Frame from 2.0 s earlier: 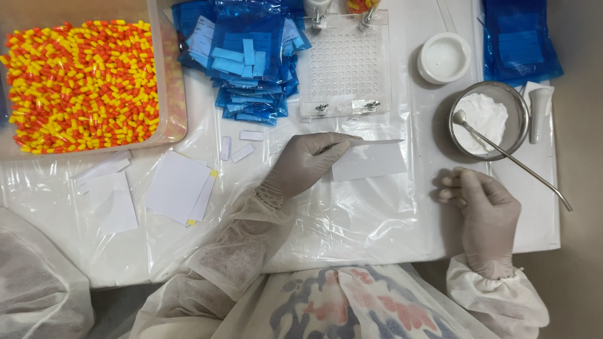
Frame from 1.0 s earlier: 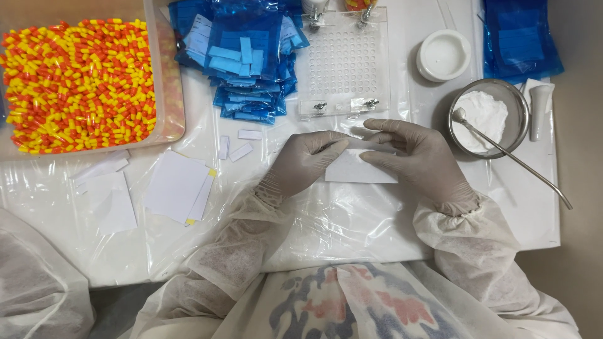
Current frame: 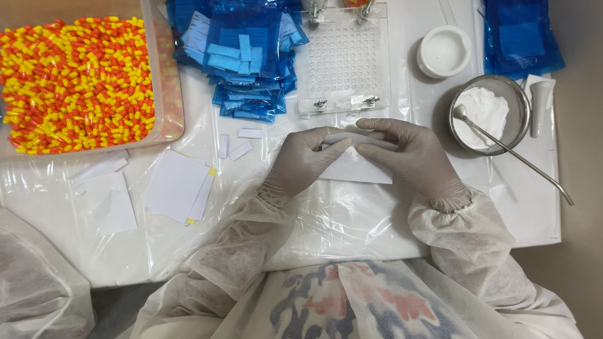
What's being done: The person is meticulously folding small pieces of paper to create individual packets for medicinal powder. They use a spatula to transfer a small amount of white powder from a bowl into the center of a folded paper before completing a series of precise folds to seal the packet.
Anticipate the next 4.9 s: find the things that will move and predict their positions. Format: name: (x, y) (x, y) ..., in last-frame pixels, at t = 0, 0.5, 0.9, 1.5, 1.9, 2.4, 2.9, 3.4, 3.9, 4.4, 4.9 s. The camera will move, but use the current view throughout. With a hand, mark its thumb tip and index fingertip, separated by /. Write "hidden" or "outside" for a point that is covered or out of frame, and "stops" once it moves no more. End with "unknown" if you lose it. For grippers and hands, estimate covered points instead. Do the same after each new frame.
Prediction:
white paper powder wrapper: (357, 158) (358, 156) (357, 155) (356, 158) (357, 154) (357, 151) (357, 149) (355, 145) (352, 146) (352, 150) (347, 152)
left hand: (353, 135)/(358, 129) (348, 138)/(355, 132) (349, 138)/(356, 133) (351, 136)/(356, 131) (348, 137)/(353, 132) (344, 136)/(351, 130) (341, 135)/(353, 126) (337, 132)/(347, 121) (332, 136)/(340, 121) (338, 144)/(344, 128) (336, 142)/(341, 127)
right hand: (357, 151)/(360, 123) (365, 150)/(367, 126) (363, 150)/(363, 124) (366, 155)/(366, 131) (375, 151)/(376, 136) (430, 109)/(429, 98) (415, 83)/(416, 70) (406, 84)/(395, 93) (356, 134)/(349, 113) (354, 140)/(349, 124) (357, 136)/(350, 129)

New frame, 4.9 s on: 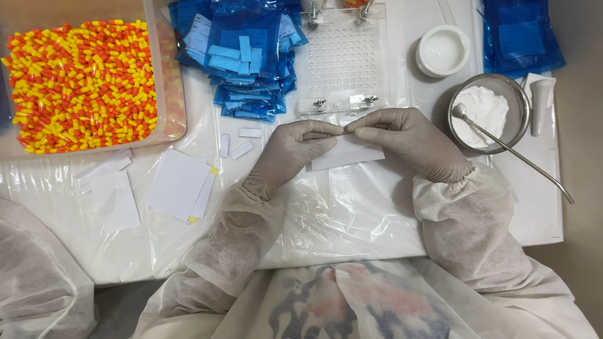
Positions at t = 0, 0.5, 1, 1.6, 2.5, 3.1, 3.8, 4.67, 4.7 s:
white paper powder wrapper: (347, 150) (345, 153) (347, 152) (344, 149) (344, 153) (343, 144) (341, 138) (335, 133) (335, 133)
left hand: (335, 139)/(341, 125) (339, 140)/(341, 133) (331, 137)/(334, 131) (331, 136)/(332, 133) (336, 137)/(338, 128) (337, 142)/(338, 127) (335, 138)/(336, 117) (324, 131)/(333, 115) (323, 131)/(333, 115)
right hand: (356, 134)/(349, 127) (346, 140)/(346, 137) (349, 138)/(349, 140) (351, 134)/(350, 135) (344, 143)/(343, 140) (346, 144)/(343, 130) (349, 162)/(334, 134) (346, 140)/(343, 131) (346, 140)/(345, 131)

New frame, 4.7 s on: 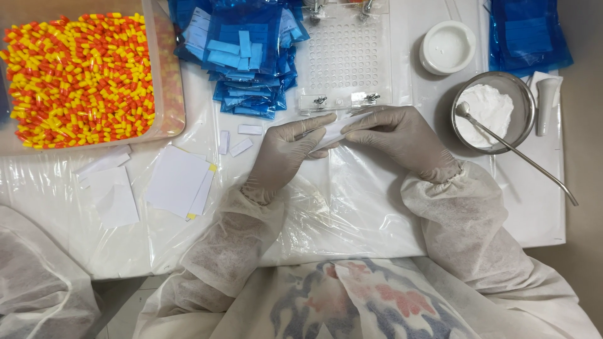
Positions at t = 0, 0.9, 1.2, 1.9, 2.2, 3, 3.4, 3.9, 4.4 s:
left hand: (322, 130)/(333, 114) (327, 132)/(331, 114) (325, 129)/(330, 115) (340, 140)/(340, 122) (336, 137)/(337, 121) (337, 138)/(336, 123) (337, 138)/(338, 126) (339, 140)/(340, 128) (340, 143)/(335, 124)
right hand: (345, 139)/(345, 130) (361, 122)/(364, 121) (362, 127)/(369, 123) (357, 127)/(360, 125) (356, 128)/(359, 123) (348, 135)/(351, 132) (354, 137)/(353, 129) (344, 139)/(345, 133) (347, 136)/(349, 132)

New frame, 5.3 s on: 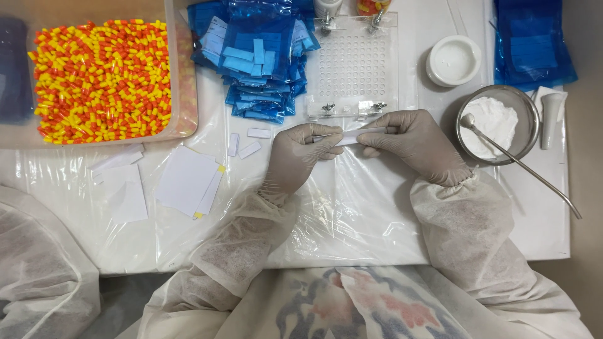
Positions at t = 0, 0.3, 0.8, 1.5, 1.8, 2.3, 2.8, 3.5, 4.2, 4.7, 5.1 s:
white paper powder wrapper: (350, 137) (350, 138) (352, 138) (357, 154) (358, 166) (355, 164) (356, 163) (354, 159) (356, 159) (357, 169) (357, 171)
left hand: (341, 138)/(340, 131) (346, 141)/(342, 124) (345, 145)/(350, 126) (347, 154)/(351, 143) (356, 166)/(357, 155) (350, 167)/(349, 155) (350, 168)/(349, 154) (344, 164)/(341, 151) (338, 159)/(342, 152) (350, 174)/(351, 158) (349, 174)/(352, 165)
right hand: (358, 143)/(359, 135) (357, 143)/(357, 135) (360, 142)/(359, 134) (361, 161)/(359, 152) (358, 170)/(357, 160) (360, 172)/(358, 158) (361, 169)/(359, 158) (363, 162)/(361, 154) (375, 161)/(366, 153) (362, 170)/(358, 166) (363, 176)/(358, 167)

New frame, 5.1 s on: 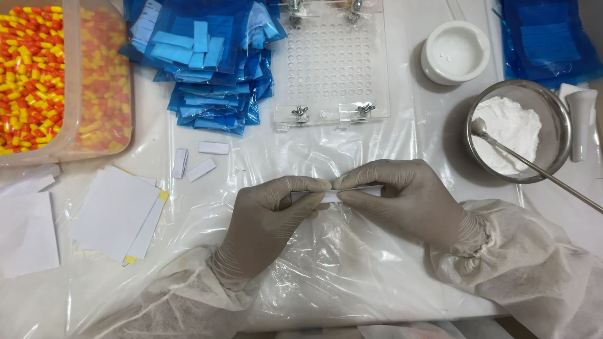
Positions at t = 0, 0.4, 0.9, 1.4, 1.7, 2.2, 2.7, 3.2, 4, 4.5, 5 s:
white paper powder wrapper: (334, 196) (334, 197) (335, 199) (333, 194) (336, 188) (337, 179) (341, 165) (351, 168) (348, 146) (343, 151) (343, 155)
left hand: (322, 200)/(327, 187) (320, 200)/(325, 188) (326, 207)/(329, 196) (323, 206)/(326, 191) (328, 207)/(329, 184) (329, 186)/(329, 172) (324, 172)/(327, 158) (344, 171)/(341, 148) (344, 148)/(339, 126) (340, 152)/(337, 137) (332, 158)/(340, 145)
right hand: (342, 202)/(335, 190) (347, 199)/(337, 189) (342, 213)/(338, 191) (342, 207)/(335, 185) (343, 204)/(338, 181) (331, 187)/(332, 163) (347, 169)/(355, 128) (358, 172)/(351, 147) (349, 142)/(348, 132) (341, 163)/(345, 139) (341, 167)/(341, 150)

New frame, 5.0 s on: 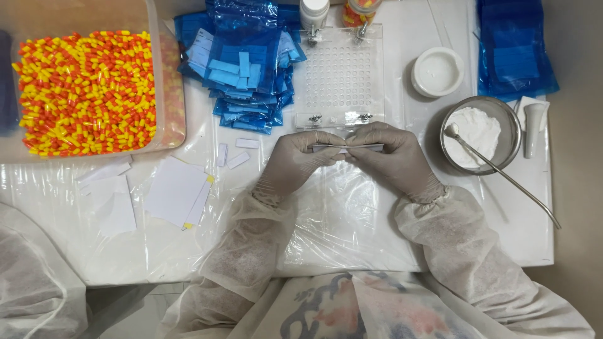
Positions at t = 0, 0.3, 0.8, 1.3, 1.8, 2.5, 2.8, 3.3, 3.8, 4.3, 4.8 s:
left hand: (339, 149)/(345, 140) (338, 147)/(344, 138) (339, 148)/(342, 137) (339, 150)/(343, 136) (338, 148)/(343, 135) (337, 152)/(339, 147) (337, 153)/(339, 148) (341, 151)/(342, 148) (322, 142)/(325, 136) (326, 145)/(326, 135) (333, 144)/(334, 138)
right hand: (346, 155)/(345, 144) (350, 149)/(345, 141) (356, 149)/(349, 139) (350, 151)/(349, 138) (347, 152)/(347, 141) (345, 156)/(344, 146) (349, 152)/(350, 142) (348, 154)/(350, 142) (354, 147)/(357, 134) (357, 144)/(359, 132) (351, 151)/(351, 147)

